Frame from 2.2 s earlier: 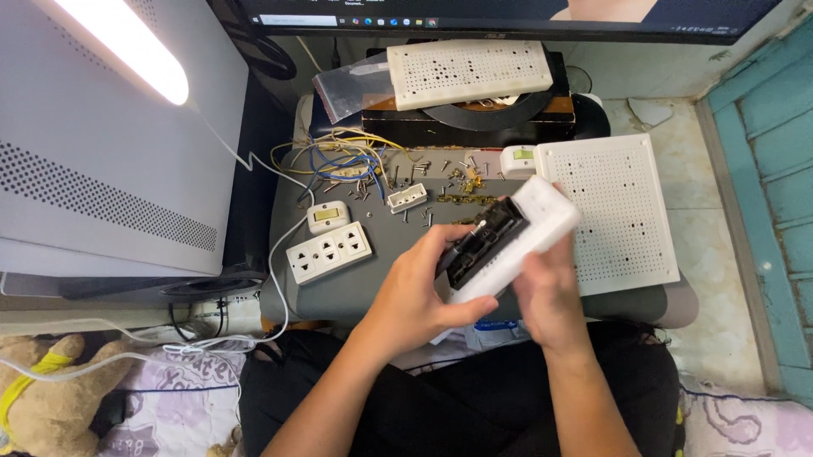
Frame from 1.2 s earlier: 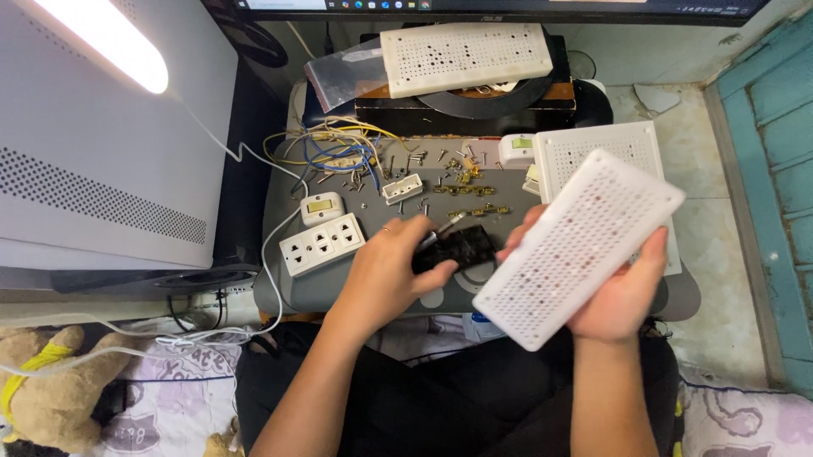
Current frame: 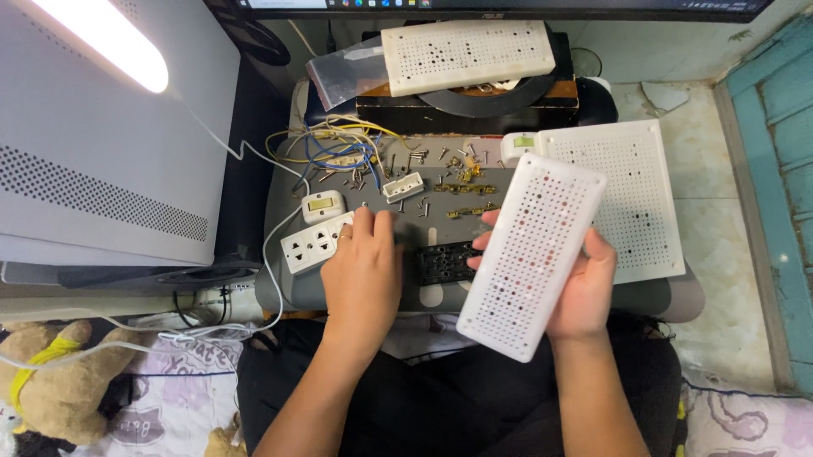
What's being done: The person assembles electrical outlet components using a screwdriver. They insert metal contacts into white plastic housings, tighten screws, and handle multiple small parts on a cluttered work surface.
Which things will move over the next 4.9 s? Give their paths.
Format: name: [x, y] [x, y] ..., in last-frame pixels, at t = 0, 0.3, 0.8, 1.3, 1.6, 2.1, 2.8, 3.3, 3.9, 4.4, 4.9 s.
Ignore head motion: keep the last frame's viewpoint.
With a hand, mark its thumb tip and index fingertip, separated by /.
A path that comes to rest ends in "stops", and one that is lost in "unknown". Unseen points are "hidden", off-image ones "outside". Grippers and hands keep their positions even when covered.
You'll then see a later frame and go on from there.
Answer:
black plastic socket housing: [450, 263] [450, 263] [450, 263] [450, 263] [456, 255] [436, 223] [398, 211] [392, 217] [452, 236] [532, 233] [545, 229]
narrow white perforated board: [532, 256] [520, 242] [468, 77] [459, 63] stops
large white perforated board: [614, 202] [614, 202] [614, 202] [596, 201] [601, 199] [617, 194] [634, 207] [591, 228] [576, 238] stops
left hand: [397, 249]/[386, 235] [490, 322]/[472, 235] [419, 136]/[430, 64] [437, 147]/[433, 116] [451, 274]/[451, 233] [443, 245]/[427, 200] [414, 228]/[378, 182] [374, 212]/[397, 205] [457, 260]/[435, 205] [411, 233]/[417, 225] [457, 220]/[452, 211]
right hand: [589, 230]/[508, 199] [563, 249]/[543, 186] [622, 224]/[681, 176] [629, 212]/[670, 194] [642, 217]/[660, 191] [640, 241]/[655, 193] [657, 229]/[677, 196] [621, 230]/[628, 215] [533, 237]/[564, 192] [554, 223]/[528, 210] [587, 221]/[556, 192]

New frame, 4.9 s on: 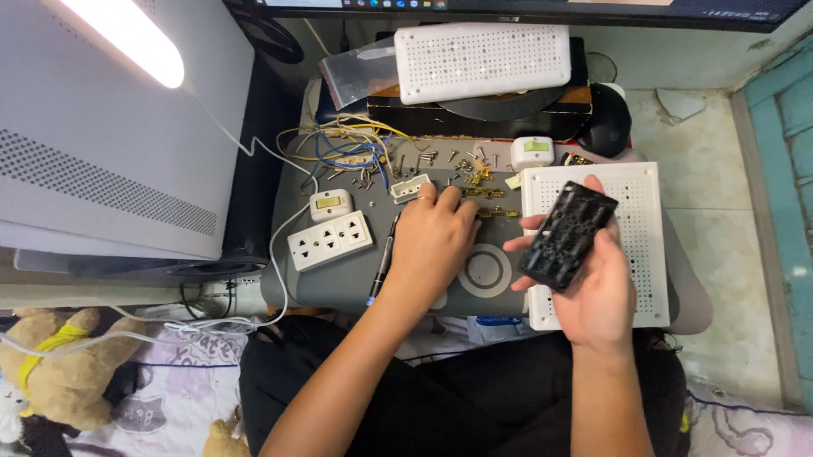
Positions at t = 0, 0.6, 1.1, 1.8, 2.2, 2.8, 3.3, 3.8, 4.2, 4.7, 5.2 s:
black plastic socket housing: [567, 236] [561, 243] [547, 238] [527, 254] [519, 264] [511, 268] stops
brass contact strip: [490, 212] [473, 207] [517, 241] [507, 261] [491, 260] [489, 262] [475, 255] [488, 258] [486, 254] [490, 261] [491, 265]
left hand: [471, 222]/[467, 213] [445, 227]/[439, 231] [516, 283]/[500, 273] [519, 307]/[501, 241] [488, 320]/[478, 231] [481, 309]/[479, 235] [448, 292]/[471, 233] [486, 312]/[476, 227] [492, 312]/[479, 223] [496, 315]/[489, 231] [498, 318]/[493, 239]
right hand: [607, 228]/[576, 197] [555, 250]/[568, 198] [519, 253]/[541, 217] [517, 264]/[523, 221] [545, 268]/[528, 207] [530, 269]/[522, 211] [524, 268]/[515, 209] [531, 268]/[517, 210] [533, 268]/[516, 214] [528, 265]/[511, 210] [506, 276]/[504, 217]

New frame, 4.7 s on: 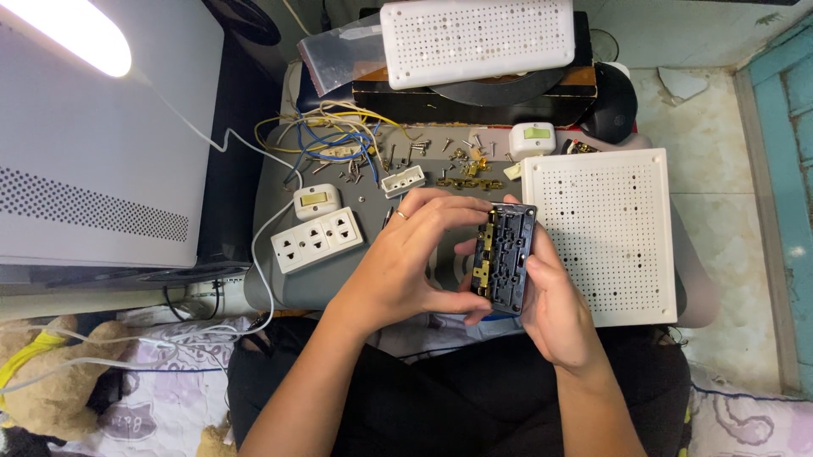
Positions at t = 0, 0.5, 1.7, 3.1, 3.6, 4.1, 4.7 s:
black plastic socket housing: [507, 258] [505, 258] [507, 255] [508, 259] [501, 275] [504, 261] [508, 258]
brass contact strip: [485, 254] [487, 258] [489, 256] [498, 258] [506, 270] [501, 259] [500, 257]
left hand: [493, 310]/[484, 221] [494, 314]/[489, 230] [498, 306]/[492, 220] [485, 275]/[483, 204] [457, 235]/[475, 222] [437, 219]/[452, 208] [407, 237]/[393, 231]
right hand: [525, 255]/[507, 197] [503, 268]/[499, 205] [486, 275]/[497, 213] [490, 275]/[489, 224] [510, 277]/[474, 262] [497, 268]/[486, 244] [495, 264]/[493, 245]

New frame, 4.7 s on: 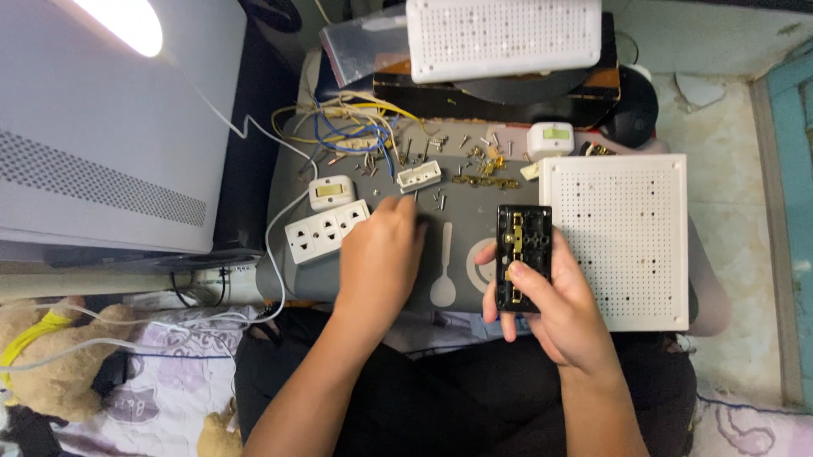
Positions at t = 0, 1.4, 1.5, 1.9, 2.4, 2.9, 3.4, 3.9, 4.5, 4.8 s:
black plastic socket housing: [525, 256] [526, 253] [522, 254] [518, 252] [520, 252] [498, 260] [492, 266] [493, 269] [497, 264] [497, 261]
black screwdriver with blue cap: hidden [407, 190] [402, 191] [406, 194] [403, 192] [418, 216] stops
brass contact strip: [516, 255] [514, 254] [511, 255] [506, 254] [507, 252] [488, 260] [480, 266] [483, 268] [484, 262] [486, 260]
left hand: [420, 232]/[406, 225] [410, 198]/[398, 190] [408, 190]/[399, 186] [423, 186]/[412, 193] [419, 185]/[406, 189] [392, 176]/[389, 179] stops
right hand: [511, 263]/[509, 244] [508, 262]/[510, 229] [505, 261]/[505, 229] [502, 258]/[500, 229] [500, 258]/[501, 229] [483, 269]/[483, 232] [475, 277]/[473, 247] [478, 279]/[470, 245] [480, 273]/[481, 236] [483, 273]/[506, 216]

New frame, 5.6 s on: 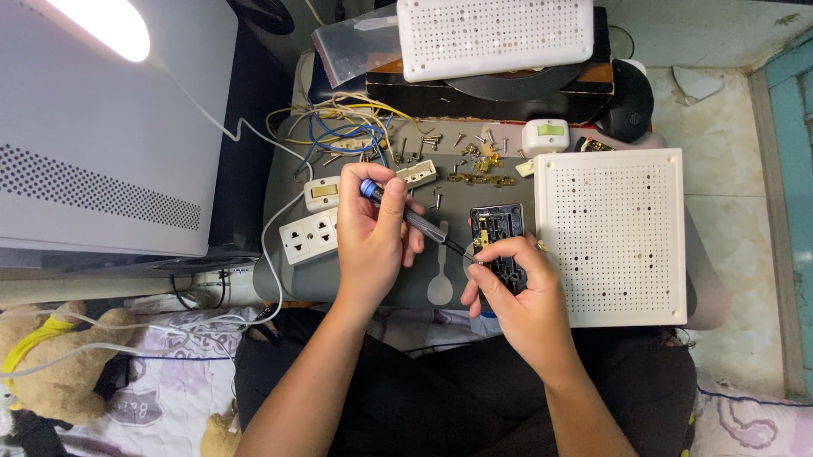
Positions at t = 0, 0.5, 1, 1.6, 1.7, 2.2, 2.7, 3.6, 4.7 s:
black plastic socket housing: [499, 249] [504, 249] [505, 248] [501, 252] [501, 252] [501, 251] [526, 245] [549, 238] [539, 241]
black screwdriver with blue cap: [417, 221] [414, 222] [415, 225] [425, 242] [425, 242] [433, 247] [441, 229] [463, 241] [458, 246]
brass contact strip: [484, 244] [488, 242] [488, 242] [484, 247] [485, 246] [484, 246] [508, 241] [532, 233] [524, 235]
left hand: [391, 182]/[390, 178] [389, 187]/[387, 180] [399, 196]/[387, 186] [423, 227]/[399, 219] [421, 227]/[398, 219] [439, 235]/[417, 227] [445, 223]/[428, 214] [463, 244]/[458, 242] [461, 245]/[461, 246]
right hand: [475, 265]/[475, 265] [474, 262]/[477, 268] [478, 261]/[479, 266] [477, 264]/[497, 205] [476, 264]/[496, 205] [478, 266]/[500, 206] [503, 257]/[554, 190] [520, 248]/[580, 184] [513, 248]/[563, 184]

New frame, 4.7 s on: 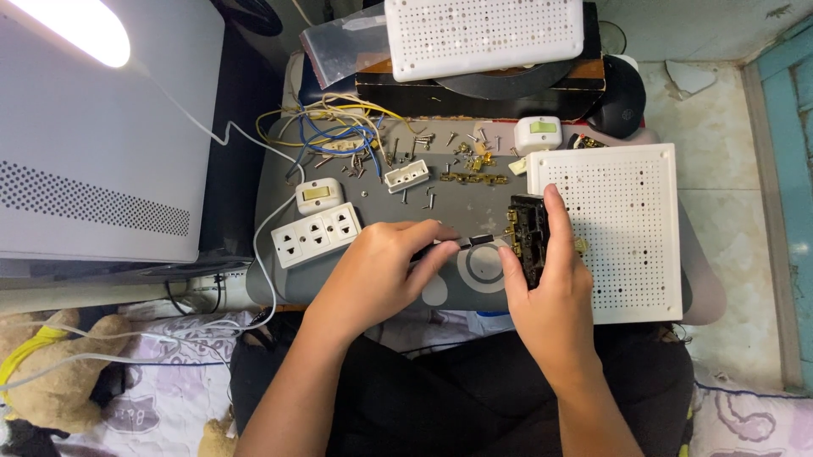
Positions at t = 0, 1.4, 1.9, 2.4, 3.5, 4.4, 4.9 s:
black screwdriver with blue cap: [447, 246] [444, 250] [444, 250] [442, 248] [459, 254] [476, 258] [469, 264]
left hand: [451, 245]/[450, 245] [455, 255]/[459, 244] [460, 254]/[460, 247] [457, 253]/[459, 248] [469, 262]/[487, 249] [478, 268]/[497, 243] [464, 261]/[493, 257]
right hand: [504, 246]/[550, 182] [499, 249]/[539, 189] [501, 251]/[539, 190] [499, 252]/[533, 192] [511, 250]/[548, 190] [512, 249]/[530, 187] [511, 252]/[529, 190]

